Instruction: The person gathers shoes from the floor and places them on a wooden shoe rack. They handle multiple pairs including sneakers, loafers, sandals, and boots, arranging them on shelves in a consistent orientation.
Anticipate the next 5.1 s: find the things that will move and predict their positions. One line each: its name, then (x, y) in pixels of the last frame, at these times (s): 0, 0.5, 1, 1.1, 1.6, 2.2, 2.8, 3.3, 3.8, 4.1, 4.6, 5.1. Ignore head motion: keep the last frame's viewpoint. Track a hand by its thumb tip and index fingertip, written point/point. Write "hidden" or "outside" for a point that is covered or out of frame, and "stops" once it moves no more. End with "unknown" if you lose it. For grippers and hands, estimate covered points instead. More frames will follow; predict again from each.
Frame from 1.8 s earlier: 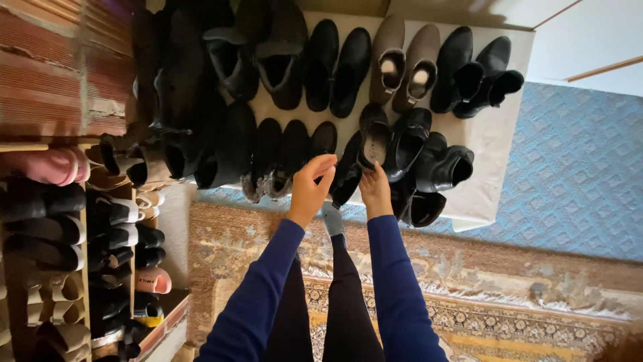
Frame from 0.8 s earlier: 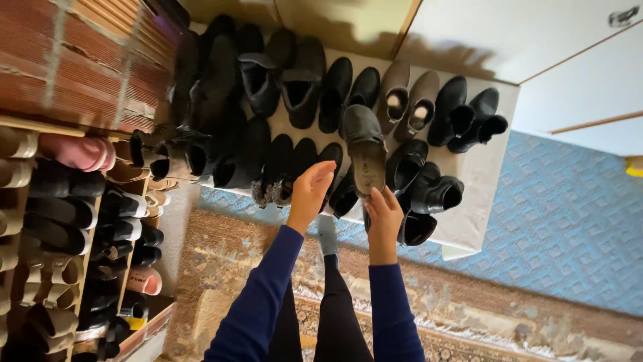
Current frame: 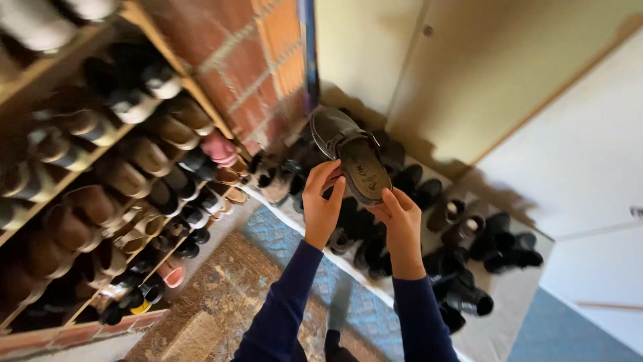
black backless mule with white stitching: (350, 153) (201, 140) (37, 7) outside outside outside outside outside outside hidden hidden hidden
left hand: (339, 176)/(338, 160) (249, 167)/(238, 145) (171, 96)/(140, 67) (147, 76)/(114, 42) outside outside outside outside (157, 42)/(138, 13) (219, 86)/(217, 74) (294, 161)/(299, 155) (360, 201)/(364, 197)
right hand: (382, 186)/(382, 182) (293, 149)/(292, 149) (203, 41)/(212, 49) (178, 15)/(190, 26) outside outside outside outside (200, 22)/(198, 10) (254, 76)/(253, 65) (340, 165)/(338, 158) (391, 214)/(391, 209)

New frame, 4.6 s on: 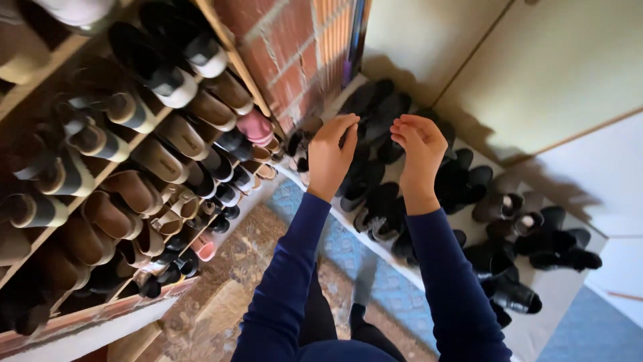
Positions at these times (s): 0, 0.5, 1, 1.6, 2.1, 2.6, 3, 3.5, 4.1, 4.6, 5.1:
black leather loafer with metal buckle: (514, 295) (514, 295) (514, 295) (514, 295) (514, 295) (514, 295) (522, 241) (534, 234) (566, 208) (505, 190) (399, 204)
left hand: (354, 123)/(358, 116) (420, 169)/(425, 164) (469, 187)/(472, 182) (528, 222)/(534, 219) (551, 235)/(555, 233) (545, 229)/(548, 226) (538, 225)/(539, 223) (534, 226)/(536, 222) (574, 223)/(539, 201) (519, 208)/(470, 180) (405, 215)/(363, 195)
right hand: (403, 127)/(401, 119) (451, 183)/(451, 178) (491, 215)/(492, 208) (537, 254)/(541, 249) (559, 265)/(562, 262) (522, 244)/(533, 244) (512, 237)/(519, 241) (519, 245)/(526, 246) (569, 249)/(577, 244) (522, 252)/(550, 223) (408, 268)/(449, 213)

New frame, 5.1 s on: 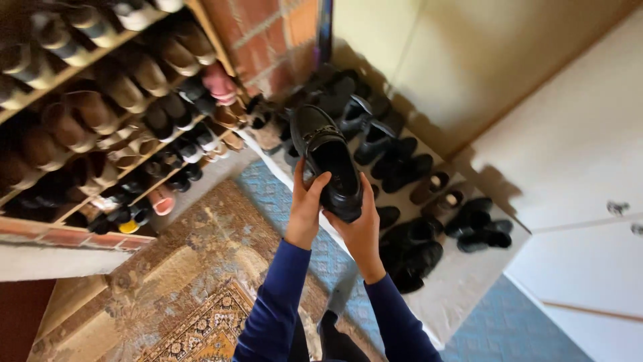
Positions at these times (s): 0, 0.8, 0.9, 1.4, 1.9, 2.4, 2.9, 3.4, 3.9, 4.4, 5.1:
black leather loafer with metal buckle: (327, 161) outside outside outside outside outside outside stops
left hand: (329, 170)/(303, 155) (115, 54)/(110, 25) (91, 28)/outside outside outside outside outside outside (285, 95)/(287, 76) (393, 167)/(397, 153) (449, 201)/(451, 191)
right hand: (323, 213)/(363, 172) (165, 75)/(192, 8) (123, 35)/outside outside outside outside outside outside (311, 104)/(310, 97) (411, 194)/(415, 187) (454, 226)/(461, 225)

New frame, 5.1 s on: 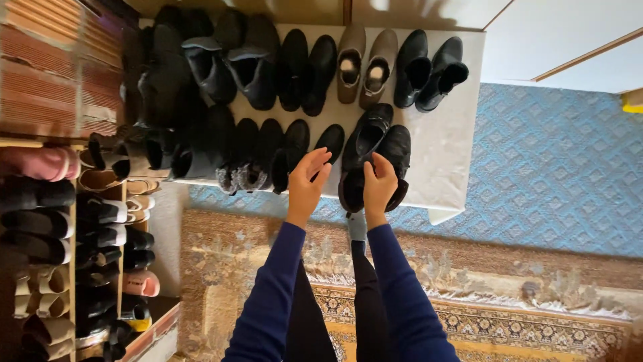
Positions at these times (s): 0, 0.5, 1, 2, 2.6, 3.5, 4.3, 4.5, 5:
black leather loafer with metal buckle: (369, 134) (369, 134) (368, 132) (280, 142) (55, 240) hidden hidden hidden hidden
left hand: (331, 165)/(326, 149) (342, 153)/(338, 140) (340, 150)/(335, 137) (264, 169)/(249, 152) (23, 322)/outside unknown
right hand: (368, 162)/(374, 153) (356, 153)/(368, 142) (365, 152)/(370, 152) (297, 194)/(303, 189) (60, 336)/(49, 324) unknown

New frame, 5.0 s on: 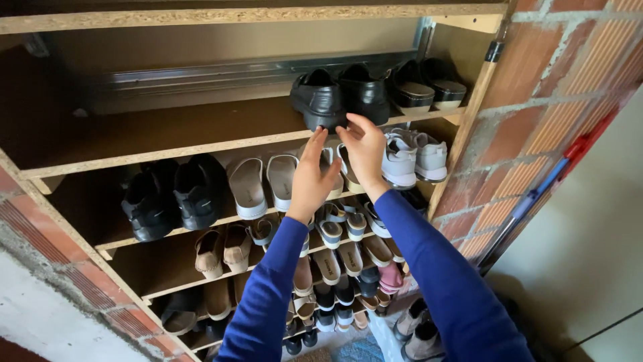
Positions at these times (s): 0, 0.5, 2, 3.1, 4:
left hand: (338, 161)/(326, 130) (339, 162)/(329, 132) (448, 348)/(453, 333) (522, 325)/(519, 319) (498, 323)/(495, 316)
right hand: (336, 128)/(347, 114) (340, 134)/(350, 122) outside (538, 356)/(540, 357) (495, 335)/(509, 350)

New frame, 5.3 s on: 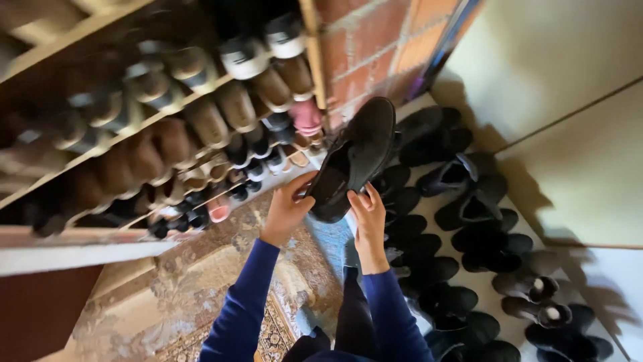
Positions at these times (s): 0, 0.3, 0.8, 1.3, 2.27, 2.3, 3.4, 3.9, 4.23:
black lace-up dress shoe: (354, 159) (302, 177) (126, 212) outside outside outside outside outside outside
left hand: (311, 201)/(317, 171) (259, 230)/(259, 200) (77, 331)/(56, 287) outside outside outside outside outside outside
right hand: (349, 190)/(363, 181) (297, 210)/(317, 195) (160, 238)/(185, 207) outside outside outside outside outside outside

